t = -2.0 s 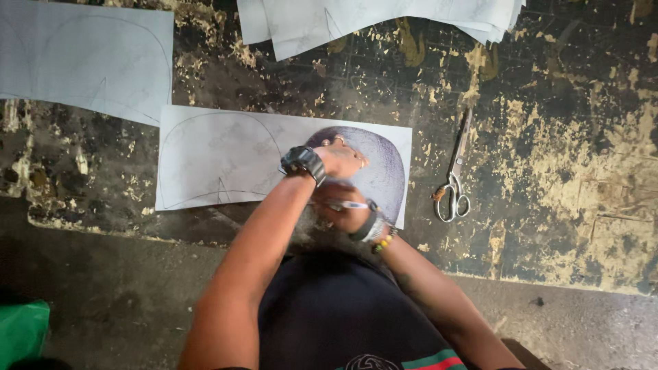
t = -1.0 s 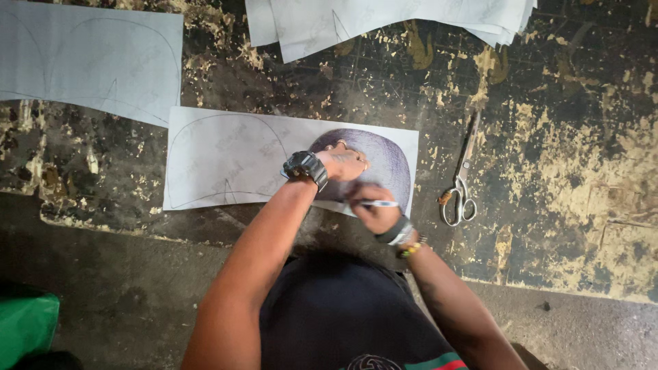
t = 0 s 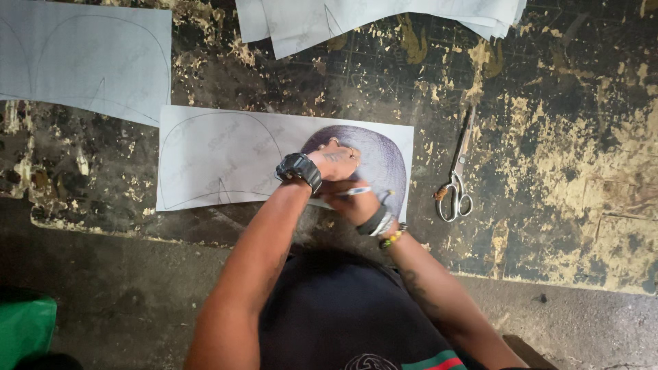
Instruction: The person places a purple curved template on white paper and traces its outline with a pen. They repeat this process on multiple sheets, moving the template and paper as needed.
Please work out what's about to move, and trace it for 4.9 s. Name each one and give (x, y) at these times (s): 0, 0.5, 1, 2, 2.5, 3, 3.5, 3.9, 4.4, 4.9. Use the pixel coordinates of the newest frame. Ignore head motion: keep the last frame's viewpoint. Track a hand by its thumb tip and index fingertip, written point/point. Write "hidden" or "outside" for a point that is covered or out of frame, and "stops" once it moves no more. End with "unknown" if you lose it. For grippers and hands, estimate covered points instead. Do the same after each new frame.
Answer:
purple curved template: (354, 166) (354, 166) (352, 166) (352, 166) (352, 166) (344, 165) (345, 162) (344, 212) (340, 206) (340, 206)
white pen: (347, 192) (376, 197) (414, 209) (429, 205) (405, 128) (334, 135) (313, 167) (402, 153) (403, 164) (363, 125)
white paper sheet: (285, 158) (285, 158) (285, 158) (285, 158) (285, 158) (285, 158) (285, 158) (281, 147) (290, 135) (183, 114)
left hand: (354, 162)/(358, 159) (353, 178)/(360, 159) (359, 196)/(360, 152) (360, 194)/(362, 152) (359, 193)/(360, 152) (361, 198)/(356, 163) (363, 195)/(354, 162) (332, 205)/(317, 184) (203, 150)/(171, 147) (60, 134)/(10, 120)
right hand: (330, 201)/(326, 195) (357, 202)/(352, 197) (397, 215)/(390, 209) (413, 207)/(414, 213) (397, 145)/(406, 141) (326, 140)/(328, 128) (301, 166)/(296, 162) (384, 145)/(397, 118) (396, 151)/(413, 138) (343, 99)/(362, 89)

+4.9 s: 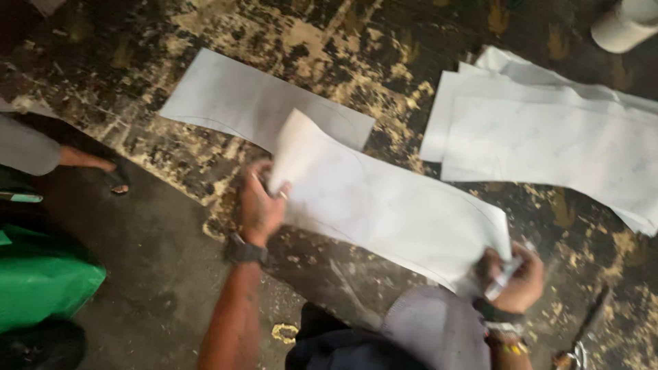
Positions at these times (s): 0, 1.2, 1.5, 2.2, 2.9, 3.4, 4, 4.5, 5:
purple curved template: (436, 329) (431, 339) (432, 341) (419, 348) (450, 257) (443, 256) (472, 287) stops
white pen: (504, 277) (477, 322) (448, 334) (470, 357) (521, 297) (480, 298) (535, 364) (519, 356) outside
white paper sheet: (386, 211) (271, 110) (265, 110) stops
white paper sheet: (555, 144) (555, 144) (580, 163) (544, 191) (404, 257) (390, 255) (417, 269) (414, 264) (416, 264)
left hand: (287, 182)/(267, 161) (382, 170)/(375, 154) (454, 188)/(441, 173) (400, 238)/(389, 223) (275, 279)/(256, 265) (273, 276)/(256, 265) (298, 259)/(283, 244) (415, 283)/(406, 261) (414, 296)/(413, 268)
right hand: (492, 251)/(512, 251) (460, 310)/(488, 301) (423, 328)/(456, 316) (449, 351)/(471, 339) (497, 282)/(519, 272) (468, 292)/(498, 287) (512, 343)/(543, 346) (505, 343)/(529, 336) (507, 364)/(521, 354)

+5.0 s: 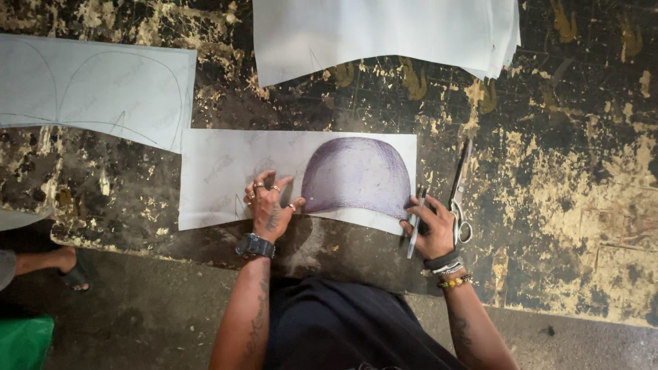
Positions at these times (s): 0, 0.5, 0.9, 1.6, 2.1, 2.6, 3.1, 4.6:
white pen: (415, 229) (420, 233) (421, 234) (420, 234) (420, 236) (408, 180) (313, 182) (312, 189)
left hand: (304, 204)/(291, 180) (304, 200)/(292, 182) (304, 200)/(292, 182) (303, 203)/(290, 185) (317, 192)/(297, 169) (386, 215)/(371, 176) (385, 221)/(373, 179) (388, 215)/(371, 183)
right hand: (403, 224)/(411, 211) (407, 230)/(412, 217) (409, 231)/(414, 218) (408, 232)/(413, 220) (409, 232)/(413, 220) (386, 179)/(380, 170) (303, 195)/(309, 195) (302, 204)/(305, 201)

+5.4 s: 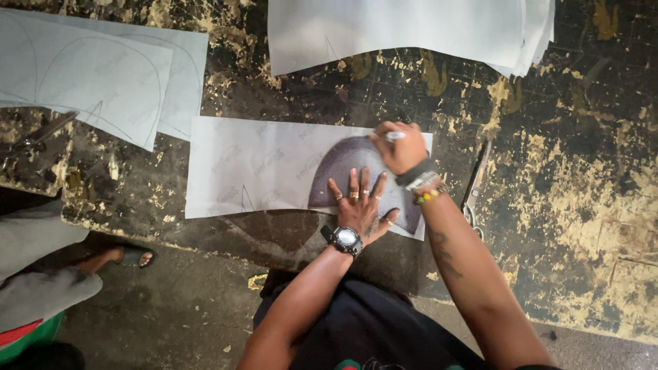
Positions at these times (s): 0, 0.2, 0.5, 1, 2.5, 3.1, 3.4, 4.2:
white pen: (390, 136) (428, 160) (441, 236) (402, 236) (447, 228) (409, 213) (371, 207) (446, 221)
left hand: (396, 212)/(382, 173) (396, 212)/(383, 173) (396, 210)/(383, 172) (400, 193)/(389, 176) (389, 184)/(386, 172) (381, 182)/(382, 178) (371, 182)/(378, 183) (386, 199)/(387, 173)
right hand: (372, 137)/(379, 138) (410, 153)/(417, 155) (426, 222)/(430, 222) (378, 241)/(376, 234) (426, 225)/(427, 226) (387, 212)/(388, 208) (354, 213)/(349, 204) (427, 222)/(426, 223)

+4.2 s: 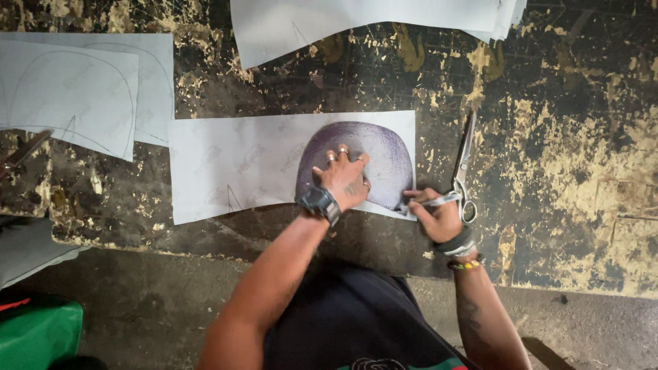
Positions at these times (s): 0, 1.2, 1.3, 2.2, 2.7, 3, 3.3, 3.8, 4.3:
purple curved template: (356, 163) (357, 162) (358, 162) (355, 162) (352, 162) (300, 166) (231, 176) (234, 174) (229, 178)
white pen: (431, 202) (438, 203) (439, 203) (403, 111) (317, 143) (379, 134) (412, 139) (422, 166) (420, 163)
left hand: (366, 185)/(366, 158) (379, 197)/(367, 156) (379, 197)/(367, 156) (381, 196)/(367, 155) (380, 195)/(364, 165) (331, 192)/(306, 156) (264, 198)/(230, 168) (212, 209)/(166, 217) (222, 211)/(181, 208)
right hand: (411, 205)/(411, 206) (424, 204)/(425, 208) (425, 203)/(427, 208) (396, 121)/(404, 120) (308, 148)/(307, 139) (355, 117)/(352, 112) (391, 144)/(412, 113) (392, 160)/(434, 145) (414, 159)/(426, 147)

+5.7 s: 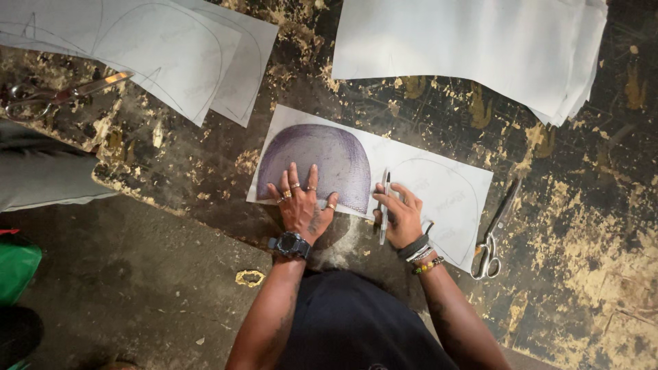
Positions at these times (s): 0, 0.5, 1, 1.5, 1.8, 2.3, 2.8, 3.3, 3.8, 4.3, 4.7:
white pen: (385, 208) (384, 210) (385, 209) (383, 208) (383, 207) (384, 208) (389, 202) (273, 165) (279, 150) (342, 111) (399, 161)
left hand: (335, 195)/(313, 164) (333, 195)/(313, 163) (333, 195)/(313, 163) (334, 195)/(314, 163) (334, 195)/(314, 164) (335, 194)/(315, 164) (335, 195)/(313, 163) (342, 202)/(327, 178) (341, 208)/(327, 192) (343, 202)/(319, 169) (344, 202)/(320, 169)
right hand: (376, 212)/(375, 196) (377, 212)/(375, 197) (377, 212)/(376, 196) (377, 211)/(375, 195) (377, 211)/(375, 196) (377, 211)/(375, 196) (369, 191)/(366, 175) (263, 183)/(268, 180) (269, 166)/(269, 164) (326, 116)/(333, 120) (381, 157)/(386, 161)

